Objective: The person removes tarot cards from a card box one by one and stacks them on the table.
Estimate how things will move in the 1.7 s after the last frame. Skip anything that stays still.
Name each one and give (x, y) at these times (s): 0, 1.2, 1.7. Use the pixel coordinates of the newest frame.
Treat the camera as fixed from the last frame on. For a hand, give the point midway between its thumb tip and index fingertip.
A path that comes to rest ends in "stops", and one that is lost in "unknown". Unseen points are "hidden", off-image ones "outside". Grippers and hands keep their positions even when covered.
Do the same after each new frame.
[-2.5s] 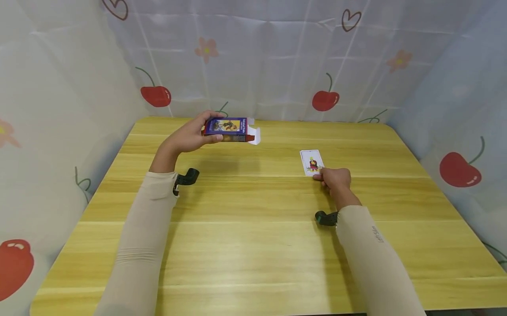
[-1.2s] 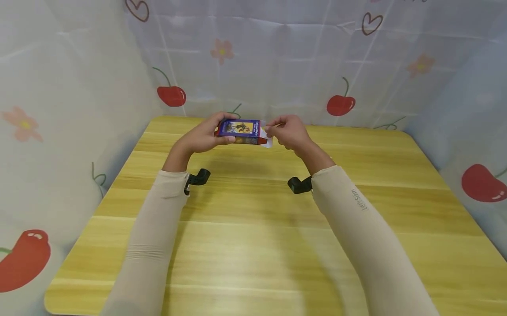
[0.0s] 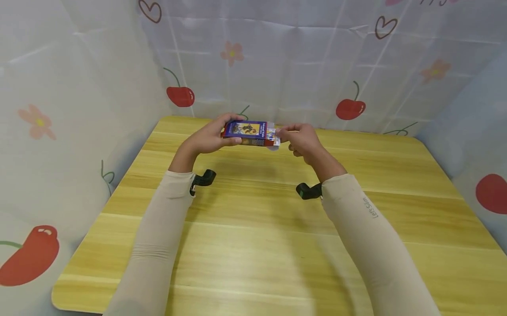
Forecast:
tarot card with gray-blue illustration: (273, 136) (286, 139) (319, 145)
right hand: (281, 131) (306, 138) (332, 153)

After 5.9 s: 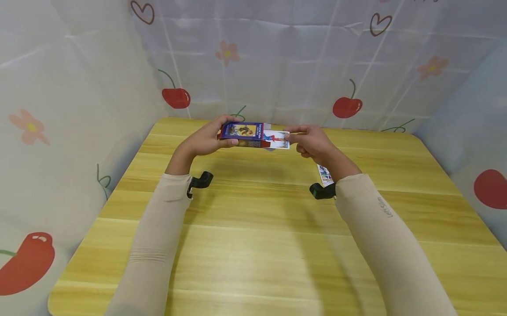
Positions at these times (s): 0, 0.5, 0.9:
white tarot card with blue and red figure: (276, 140) (290, 140) (315, 140)
right hand: (287, 135) (308, 141) (328, 150)

